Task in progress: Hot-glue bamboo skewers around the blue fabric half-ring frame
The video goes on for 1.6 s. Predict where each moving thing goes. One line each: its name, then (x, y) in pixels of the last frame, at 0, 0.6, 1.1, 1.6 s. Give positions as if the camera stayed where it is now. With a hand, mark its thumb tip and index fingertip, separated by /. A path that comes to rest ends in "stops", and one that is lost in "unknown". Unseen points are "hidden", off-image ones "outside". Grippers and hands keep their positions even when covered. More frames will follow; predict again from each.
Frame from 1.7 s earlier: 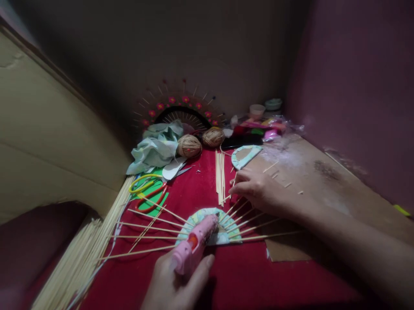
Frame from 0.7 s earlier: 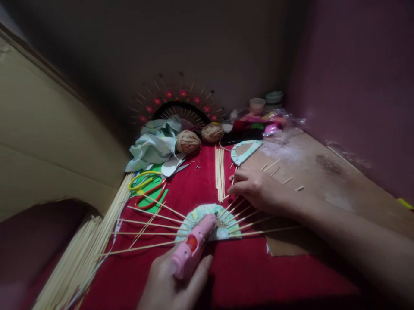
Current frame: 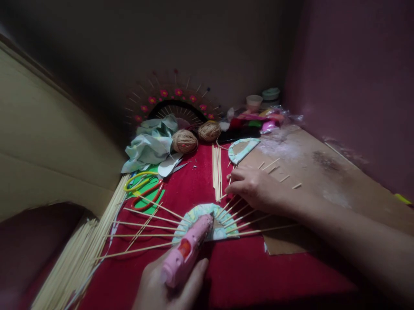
bamboo skewer: (248, 185) (248, 185) (246, 186) (238, 184)
right hand: (232, 186)/(229, 198) (230, 188)/(229, 200) (229, 191)/(227, 201) (226, 193)/(221, 206)

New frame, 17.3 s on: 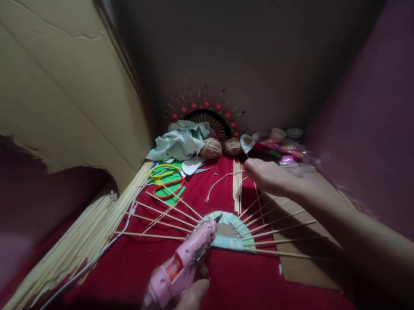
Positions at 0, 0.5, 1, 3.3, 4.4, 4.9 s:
pink hot glue gun: hidden (181, 259) (181, 257) (209, 247) hidden (220, 242)
right hand: (246, 172)/(249, 175) (254, 194)/(263, 202) (238, 210)/(240, 213) (239, 202)/(239, 207) (241, 201)/(241, 202) (241, 201)/(241, 202)

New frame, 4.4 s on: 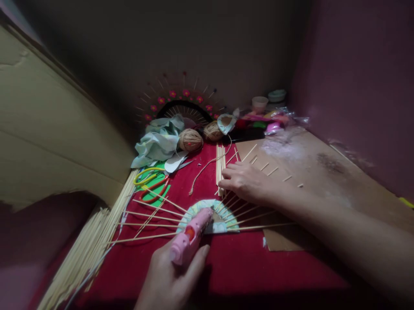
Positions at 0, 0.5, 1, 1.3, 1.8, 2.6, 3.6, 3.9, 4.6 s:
pink hot glue gun: hidden (194, 234) (193, 237) (192, 239) (195, 233) (188, 242) (183, 245) stops
bamboo skewer: (235, 170) (236, 169) (236, 169) (236, 170) (235, 172) (236, 174) (234, 177) stops
right hand: (223, 186)/(225, 187) (223, 186)/(225, 187) (222, 187)/(225, 187) (221, 187)/(225, 187) (222, 184)/(223, 186) (223, 186)/(224, 190) (222, 193)/(225, 197) stops

